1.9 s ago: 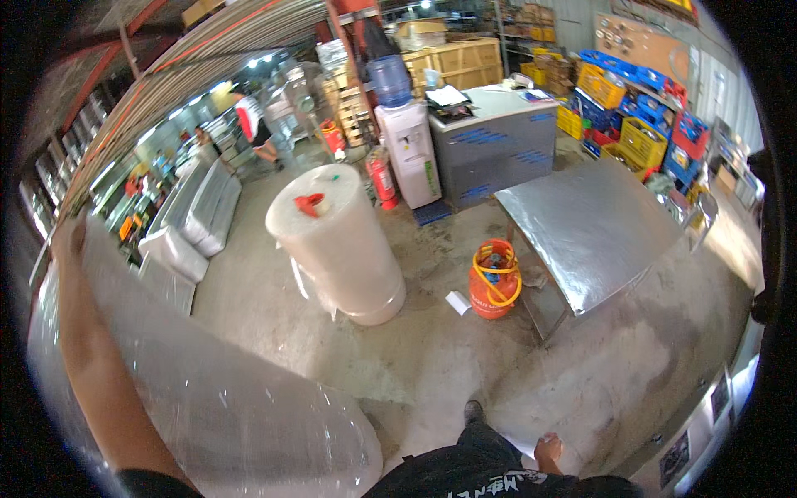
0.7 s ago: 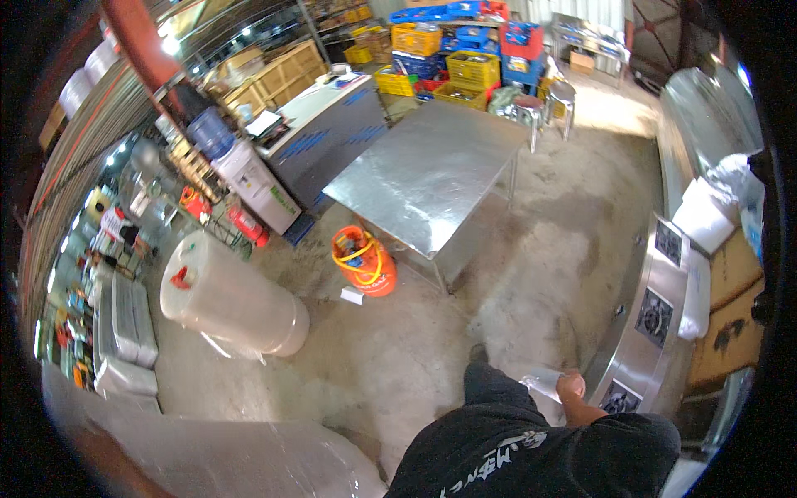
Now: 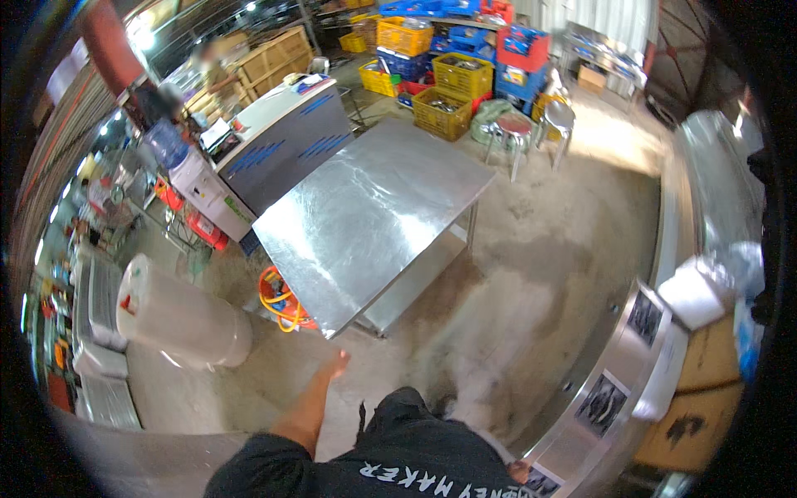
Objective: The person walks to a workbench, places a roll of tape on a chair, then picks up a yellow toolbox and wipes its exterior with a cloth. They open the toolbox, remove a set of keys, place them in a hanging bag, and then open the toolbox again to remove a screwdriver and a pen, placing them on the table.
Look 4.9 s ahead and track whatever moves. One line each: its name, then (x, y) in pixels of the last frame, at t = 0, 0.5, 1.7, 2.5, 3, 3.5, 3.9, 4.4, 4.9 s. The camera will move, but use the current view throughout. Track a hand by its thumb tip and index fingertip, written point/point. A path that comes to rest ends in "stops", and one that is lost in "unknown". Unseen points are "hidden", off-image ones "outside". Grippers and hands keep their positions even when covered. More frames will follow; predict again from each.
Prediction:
stretch film roll with cardboard core: (501, 452) hidden (515, 117) (390, 97) (365, 117) (350, 130) (351, 125) (343, 105) (343, 105)
left hand: (350, 355)/(344, 359) (471, 283)/(466, 285) (465, 132)/(462, 136) (383, 100)/(385, 103) (365, 121)/(360, 126) (353, 132)/(353, 137) (351, 128)/(352, 133) (354, 100)/(355, 102) (293, 88)/(288, 89)
right hand: (515, 461)/(519, 462) (566, 355)/(575, 354) (521, 130)/(520, 130) (409, 78)/(404, 79) (448, 80)/(450, 81) (430, 72)/(433, 74) (418, 67)/(419, 68) (390, 66)/(390, 67) (354, 59)/(354, 61)

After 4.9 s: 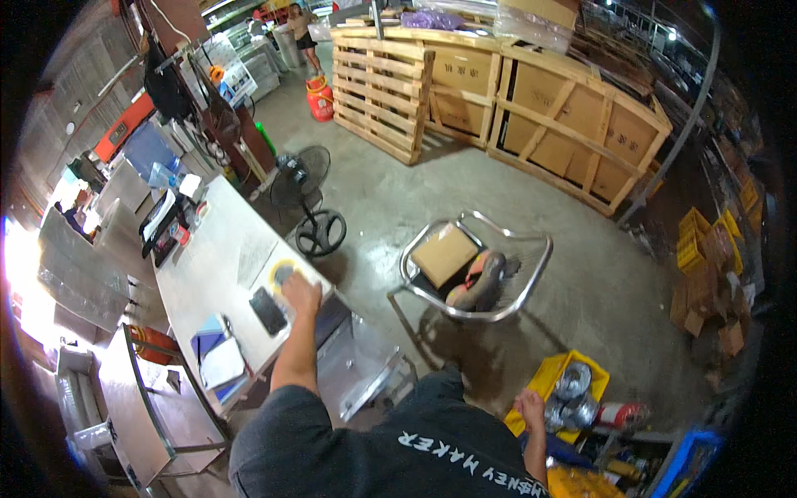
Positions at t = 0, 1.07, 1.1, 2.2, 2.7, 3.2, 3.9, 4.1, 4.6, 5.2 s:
yellowish clear packing tape roll: (285, 276) (611, 240) (612, 241) (516, 140) (450, 137) (400, 141) (224, 179) (217, 204) (212, 197) (212, 197)
chrome metal armchair: (473, 268) (477, 266) (476, 267) (468, 280) (463, 254) (451, 293) stops
clear plastic sheet: hidden hidden hidden hidden hidden hidden (314, 224) (299, 219) (255, 190) (307, 221)
left hand: (314, 282)/(296, 277) (550, 258)/(533, 247) (548, 261)/(531, 252) (510, 233)/(509, 247) (454, 210)/(455, 222) (381, 315)/(391, 334) (360, 279)/(362, 276) (344, 283)/(347, 277) (369, 297)/(359, 297) (323, 273)/(325, 272)
right hand: (519, 395)/(520, 392) (611, 242)/(607, 245) (612, 242)/(610, 244) (512, 145)/(510, 142) (449, 142)/(444, 139) (400, 146)/(394, 143) (223, 173)/(226, 180) (218, 199)/(228, 197) (283, 221)/(275, 231) (333, 228)/(315, 254)

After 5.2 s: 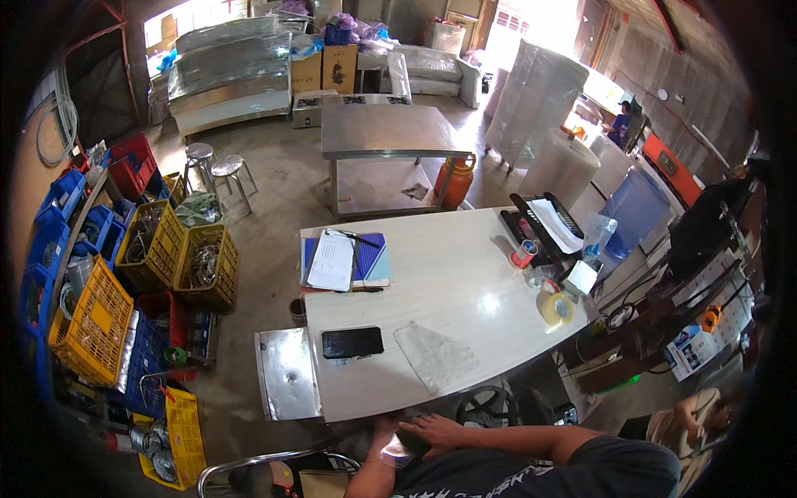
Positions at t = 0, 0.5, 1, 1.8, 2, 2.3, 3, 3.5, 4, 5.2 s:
yellow toolbox with black handle: hidden hidden hidden (399, 424) (398, 424) (400, 429) (396, 446) (393, 442) (382, 463) (456, 376)
clear plastic sheet: (401, 448) (394, 422) (394, 419) (443, 419) (441, 418) (423, 432) (423, 432) (423, 432) (423, 432) hidden
left hand: (401, 412)/(402, 413) (411, 408)/(403, 395) (406, 406)/(398, 395) (371, 422)/(365, 429) (375, 428)/(366, 433) (382, 430)/(370, 431) (383, 440)/(359, 442) (379, 418)/(365, 415) (362, 472)/(356, 475) (431, 370)/(422, 374)
right hand: (424, 454)/(401, 423) (419, 415)/(423, 413) (421, 414)/(421, 409) (456, 429)/(463, 419) (470, 456)/(479, 452) (431, 428)/(434, 421) (427, 437)/(417, 440) (421, 411)/(413, 409) (414, 467)/(409, 462) (491, 397)/(483, 401)

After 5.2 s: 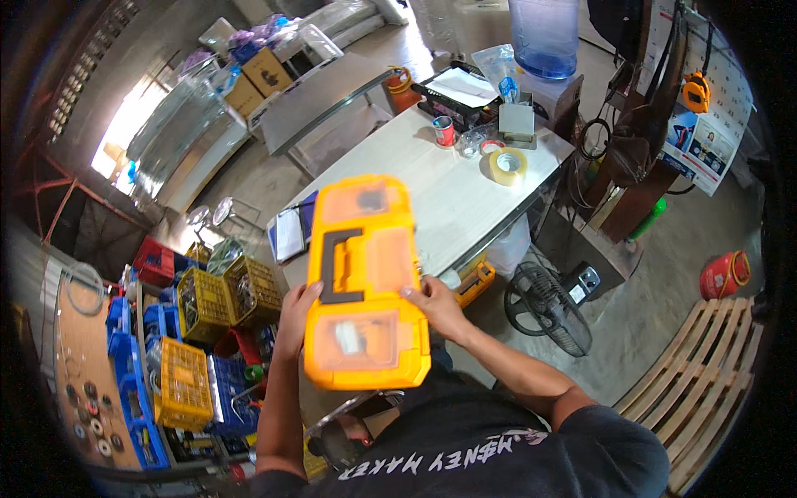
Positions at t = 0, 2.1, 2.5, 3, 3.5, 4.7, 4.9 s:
yellow toolbox with black handle: (365, 281) (389, 192) (390, 193) (392, 190) (395, 193) (391, 186) (391, 186)
white wiping cloth: hidden (404, 150) (396, 166) (408, 181) (358, 229) (368, 212) (472, 153)
left hand: (316, 284)/(323, 290) (315, 252)/(317, 253) (339, 234)/(326, 228) (337, 236)/(323, 226) (322, 244)/(325, 236) (310, 193)/(309, 189) (315, 208)/(315, 206)
right hand: (400, 291)/(410, 296) (377, 193)/(377, 177) (395, 157)/(396, 147) (422, 188)/(418, 168) (371, 238)/(356, 224) (389, 227)/(371, 216) (463, 170)/(468, 154)

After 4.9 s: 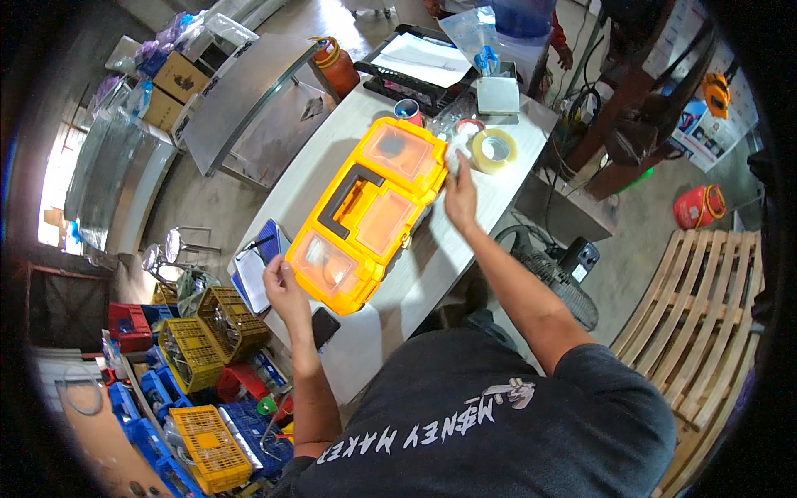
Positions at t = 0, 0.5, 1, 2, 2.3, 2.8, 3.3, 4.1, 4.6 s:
white wiping cloth: (457, 149) (418, 184) (434, 177) (294, 240) (358, 257) (296, 279) (287, 256) (345, 185) (349, 177)
left hand: (283, 263)/(280, 258) (315, 262)/(303, 247) (317, 260)/(307, 251) (270, 294)/(276, 276) (286, 296)/(289, 291) (279, 283)/(281, 270) (263, 244)/(268, 244) (344, 199)/(351, 184) (348, 210)/(347, 198)
right hand: (451, 174)/(454, 152) (405, 209)/(419, 177) (418, 193)/(443, 172) (306, 271)/(294, 250) (397, 279)/(366, 271) (347, 216)/(343, 203) (359, 202)/(352, 198) (371, 220)/(357, 196) (374, 217)/(358, 195)

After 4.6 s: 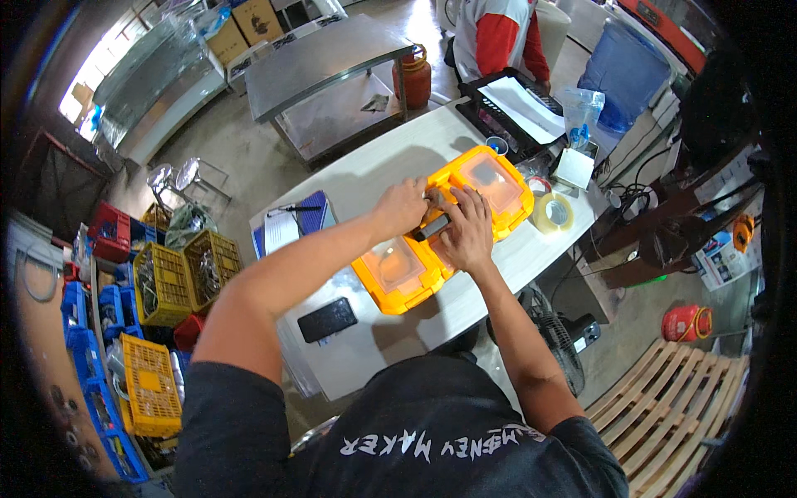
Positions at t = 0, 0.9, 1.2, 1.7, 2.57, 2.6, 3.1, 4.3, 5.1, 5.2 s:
white wiping cloth: (430, 184) (440, 174) (388, 227) (434, 184) (416, 192) (417, 191) (385, 184) (388, 198) (401, 265) (397, 242)
left hand: (418, 215)/(419, 203) (432, 204)/(433, 190) (388, 201)/(385, 198) (414, 198)/(410, 177) (420, 206)/(425, 173) (421, 205)/(425, 173) (366, 218)/(380, 179) (399, 201)/(380, 185) (396, 268)/(380, 238) (388, 233)/(372, 208)
right hand: (445, 232)/(443, 206) (448, 234)/(444, 208) (444, 236)/(443, 209) (443, 235)/(440, 206) (432, 229)/(433, 203) (432, 229)/(433, 203) (422, 224)/(426, 197) (440, 235)/(441, 209) (453, 236)/(452, 209) (452, 237)/(451, 210)

